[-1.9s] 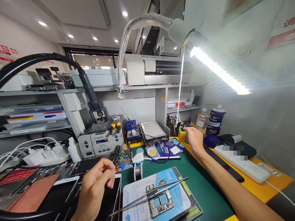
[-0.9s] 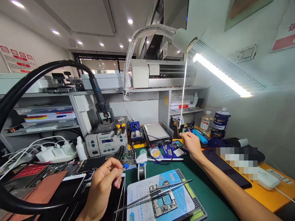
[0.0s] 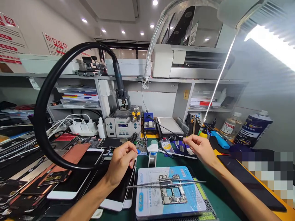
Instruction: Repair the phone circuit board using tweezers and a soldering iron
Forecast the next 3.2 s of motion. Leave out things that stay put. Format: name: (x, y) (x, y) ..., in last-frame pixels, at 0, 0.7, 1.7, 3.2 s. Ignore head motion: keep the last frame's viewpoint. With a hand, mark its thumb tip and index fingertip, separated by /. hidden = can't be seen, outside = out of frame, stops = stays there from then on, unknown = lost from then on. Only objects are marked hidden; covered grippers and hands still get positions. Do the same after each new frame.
black soldering iron: (150, 117) (150, 117) (160, 110) (182, 147)
left hand: (137, 153)/(136, 155) (135, 139)/(132, 148) (130, 147)/(129, 148) (136, 156)/(134, 157)
right hand: (182, 137)/(185, 145) (168, 139)/(170, 144) (161, 103)/(162, 105) (181, 139)/(181, 144)

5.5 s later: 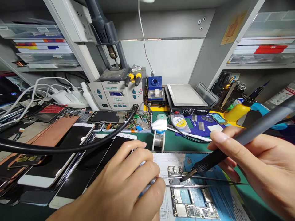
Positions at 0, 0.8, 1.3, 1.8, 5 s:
black soldering iron: (237, 141) (213, 117) (171, 67) (159, 68) (158, 82)
left hand: (149, 186)/(158, 193) (147, 170)/(148, 180) (136, 149)/(135, 157) (131, 141)/(129, 148) (147, 158)/(145, 167)
right hand: (212, 137)/(222, 162) (210, 106)/(205, 115) (166, 64)/(168, 68) (150, 68)/(155, 70) outside

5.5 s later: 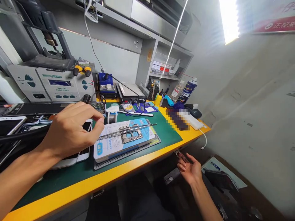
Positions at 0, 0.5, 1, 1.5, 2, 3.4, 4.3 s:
gray desk drawer: (171, 158) (178, 163) (182, 169) (175, 169) stops
mint green card with yellow strip: hidden hidden (187, 153) (187, 153) hidden (211, 170) (202, 152)
left hand: (102, 118)/(100, 123) (102, 120)/(99, 123) (104, 127)/(101, 124) (104, 126)/(102, 125) (105, 122)/(102, 127) (106, 126)/(102, 127) (105, 125)/(101, 125)
right hand: (186, 151)/(182, 153) (193, 164)/(190, 166) (197, 172)/(196, 176) (201, 155)/(200, 156) unknown

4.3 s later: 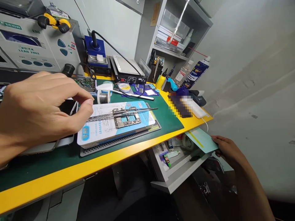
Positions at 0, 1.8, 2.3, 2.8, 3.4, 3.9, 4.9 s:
gray desk drawer: (180, 165) (180, 165) (180, 165) (174, 153) hidden hidden hidden
mint green card with yellow strip: (202, 140) (176, 143) (176, 143) (176, 143) hidden hidden hidden
right hand: (209, 135)/(207, 139) (197, 132)/(198, 137) (201, 125)/(200, 130) (200, 124)/(212, 119) (201, 117)/(204, 117) (199, 117)/(200, 117) (210, 98)/(206, 97)

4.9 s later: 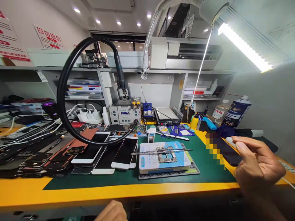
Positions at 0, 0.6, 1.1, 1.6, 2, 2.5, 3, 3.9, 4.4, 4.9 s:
plain steel tweezers: (150, 153) (150, 153) (150, 153) (150, 153) (152, 152) (149, 148) (148, 132) (150, 132) (146, 133) (152, 134)
steel tweezers with perforated grip: (176, 150) (176, 150) (176, 150) (175, 152) (176, 151) (175, 143) (181, 122) (188, 127) (185, 128) (185, 130)
right hand: (243, 144)/(239, 142) (175, 122)/(181, 131) (173, 130)/(179, 137) (182, 152)/(180, 147) (186, 153)/(184, 150) (181, 143)/(184, 145) (186, 119)/(184, 125) (187, 122)/(188, 128) (174, 135)/(177, 140) (168, 134)/(174, 141)

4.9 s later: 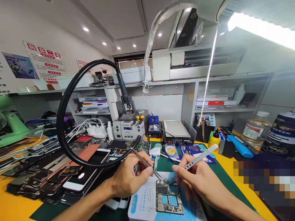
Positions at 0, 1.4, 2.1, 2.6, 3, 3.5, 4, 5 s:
plain steel tweezers: (147, 164) (144, 178) (144, 181) (143, 183) (144, 184) (144, 183) (144, 177) (144, 178)
steel tweezers with perforated grip: (196, 160) (193, 168) (193, 168) (193, 168) (194, 168) (194, 166) (193, 164) (191, 164)
left hand: (150, 169)/(150, 171) (150, 187)/(151, 185) (150, 190)/(152, 187) (150, 192)/(152, 190) (151, 193)/(152, 193) (151, 192)/(153, 190) (150, 184)/(152, 183) (150, 184)/(153, 183)
right hand: (170, 164)/(180, 175) (168, 169)/(179, 184) (168, 169)/(179, 185) (167, 170)/(179, 186) (167, 170)/(179, 185) (169, 168)/(178, 183) (169, 164)/(178, 185) (167, 169)/(175, 186)

